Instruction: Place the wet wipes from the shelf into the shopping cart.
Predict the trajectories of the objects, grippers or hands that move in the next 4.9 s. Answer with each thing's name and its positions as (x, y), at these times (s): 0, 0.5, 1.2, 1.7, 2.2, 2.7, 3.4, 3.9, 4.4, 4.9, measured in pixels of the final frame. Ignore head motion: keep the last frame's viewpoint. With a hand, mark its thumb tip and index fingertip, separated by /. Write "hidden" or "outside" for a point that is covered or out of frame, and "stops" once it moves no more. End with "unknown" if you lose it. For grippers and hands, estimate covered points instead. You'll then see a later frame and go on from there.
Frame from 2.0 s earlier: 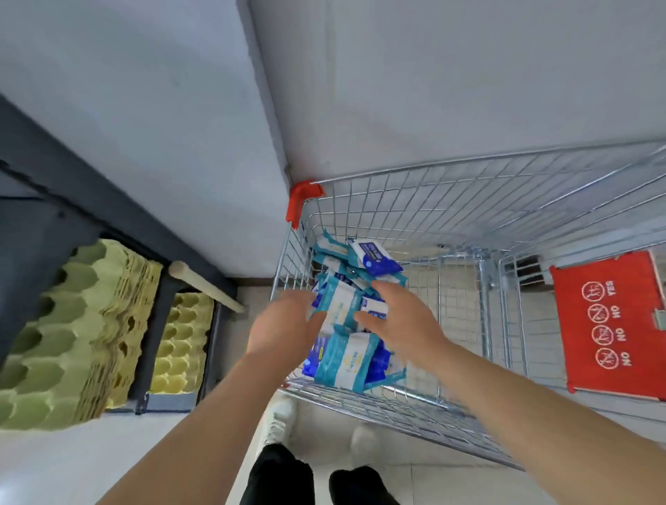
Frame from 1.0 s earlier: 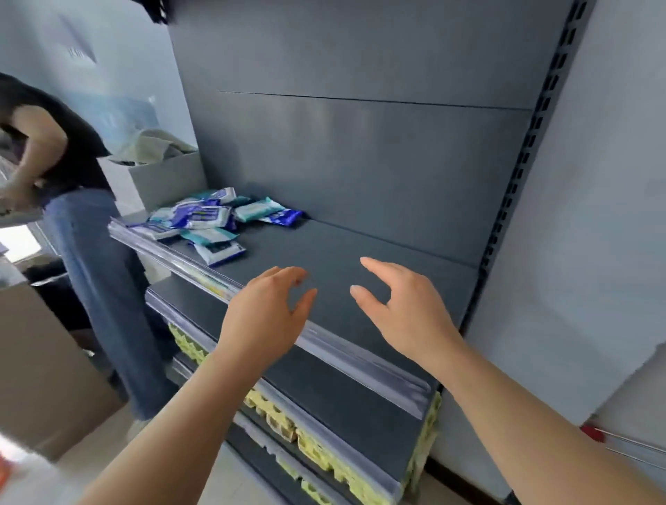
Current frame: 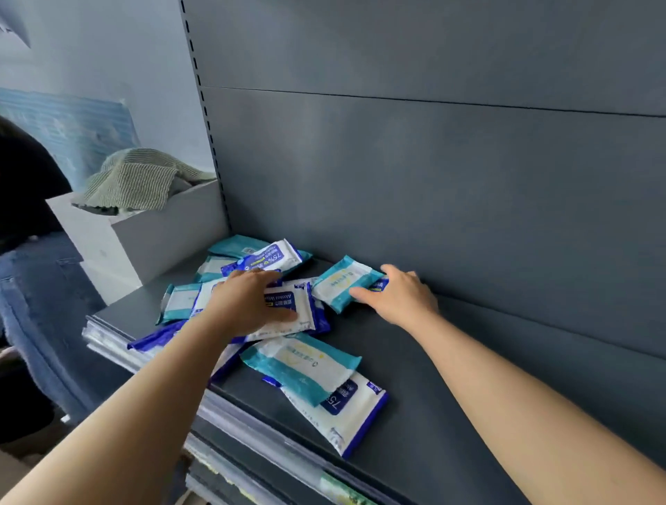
blue alcohol wipes pack: (281, 309) (272, 308) (266, 337) (298, 363) (327, 369) (455, 400) hidden outside outside outside
bunch of teal and blue wipes packs: (350, 283) (360, 289) (421, 370) (375, 376) (409, 373) (563, 406) hidden outside outside outside
left hand: (298, 312)/(283, 275) (297, 312)/(292, 287) (308, 332)/(304, 317) (327, 336)/(316, 325) (358, 359)/(362, 333) (493, 385)/(493, 361) unknown
right hand: (350, 289)/(384, 269) (347, 288)/(370, 285) (404, 372)/(431, 366) (350, 375)/(381, 347) (383, 390)/(412, 348) (542, 424)/(587, 393) unknown

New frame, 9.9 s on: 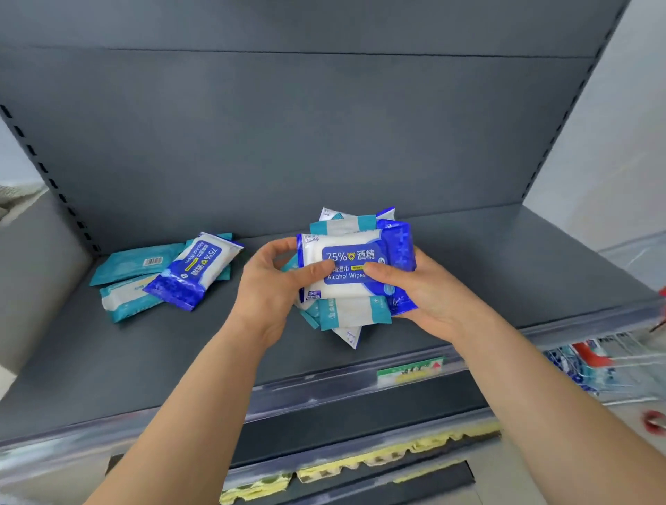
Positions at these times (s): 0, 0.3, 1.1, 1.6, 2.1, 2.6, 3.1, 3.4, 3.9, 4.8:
stack of blue and teal wipes packs: (354, 271) (501, 269) outside (646, 286) (558, 310) (539, 318) (537, 326) (537, 326) hidden hidden
left hand: (334, 263)/(308, 244) (494, 256)/(462, 238) outside (655, 272)/(627, 272) (572, 300)/(561, 303) (549, 307)/(541, 313) (594, 284)/(583, 285) (658, 253)/(634, 257) outside (217, 297)/(200, 295)
right hand: (366, 268)/(363, 246) (530, 266)/(521, 245) outside outside (583, 301)/(576, 298) (558, 306)/(557, 307) (601, 280)/(589, 272) (650, 245)/(636, 235) outside (278, 255)/(266, 245)

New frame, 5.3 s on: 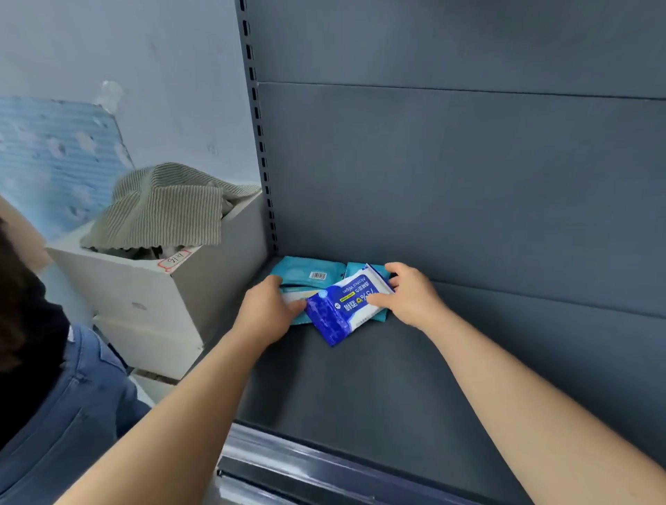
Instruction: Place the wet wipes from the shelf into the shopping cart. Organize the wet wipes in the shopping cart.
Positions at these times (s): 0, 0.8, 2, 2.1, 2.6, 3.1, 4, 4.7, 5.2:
small stack of teal and blue wipes packs: (338, 298) (348, 284) (619, 416) outside hidden hidden outside outside outside
left hand: (304, 298)/(280, 283) (305, 262)/(300, 262) (574, 379)/(559, 343) outside/(659, 391) unknown
right hand: (368, 297)/(386, 266) (387, 272)/(388, 271) outside outside unknown

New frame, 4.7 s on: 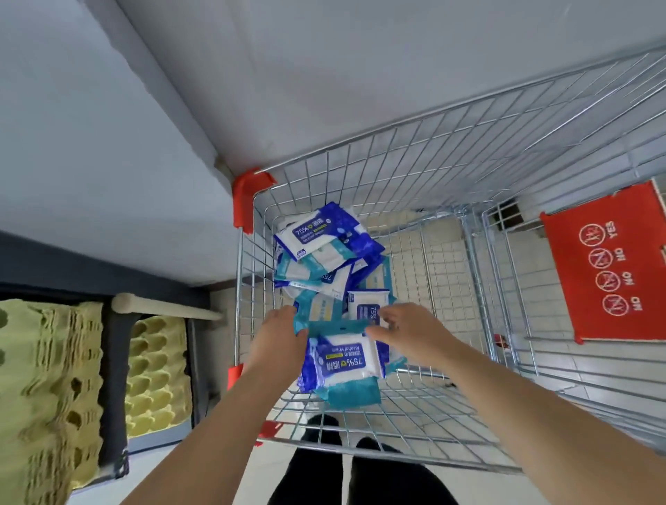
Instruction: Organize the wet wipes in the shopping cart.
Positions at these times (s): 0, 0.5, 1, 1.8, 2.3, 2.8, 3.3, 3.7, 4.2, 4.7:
blue alcohol wipes pack: (315, 228) (315, 228) (297, 229) (310, 253) (332, 275) (349, 286) (429, 258) (450, 232) (444, 233) (444, 233)
blue alcohol wipes pack: hidden hidden (352, 232) (368, 241) (366, 248) (387, 252) (479, 234) (480, 231) (475, 235) (475, 235)
left hand: (302, 324)/(299, 309) (323, 237)/(301, 213) (316, 239)/(283, 236) (331, 267)/(295, 262) (327, 278)/(312, 281) (343, 278)/(322, 283) (425, 250)/(395, 242) (449, 231)/(444, 224) (435, 231)/(423, 216) (328, 259)/(317, 234)
right hand: (366, 330)/(374, 324) (365, 229)/(363, 213) (369, 238)/(364, 224) (378, 248)/(382, 236) (374, 259)/(377, 255) (396, 264)/(398, 259) (491, 253)/(494, 242) (484, 245)/(480, 238) (471, 231)/(471, 216) (357, 238)/(363, 238)

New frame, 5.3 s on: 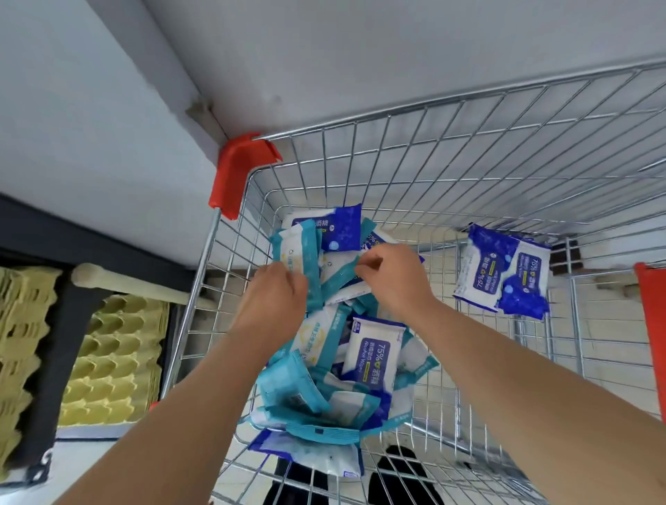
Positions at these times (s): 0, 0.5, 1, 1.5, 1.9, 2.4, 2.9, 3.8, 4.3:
bunch of teal wipes packs: (307, 266) (332, 282) (410, 276) (516, 380) (505, 411) stops
blue alcohol wipes pack: (371, 362) (371, 362) (371, 362) (371, 362) (371, 362) (437, 378) (427, 268) (421, 254) (432, 261)
blue alcohol wipes pack: (328, 228) (328, 228) (328, 228) (328, 228) (328, 228) (328, 228) (331, 230) (330, 270) (350, 264)
left hand: (300, 272)/(289, 283) (315, 298)/(291, 285) (396, 271)/(380, 255) (517, 379)/(496, 352) (484, 369)/(476, 348) (384, 316)/(392, 314) (321, 259)/(312, 221) (335, 278)/(291, 251) (359, 263)/(331, 245)
right hand: (356, 266)/(355, 265) (382, 287)/(381, 289) (460, 289)/(450, 270) (547, 377)/(556, 373) (527, 382)/(538, 388) (425, 370)/(437, 358) (423, 258)/(420, 250) (409, 260)/(420, 238) (419, 264)/(426, 245)

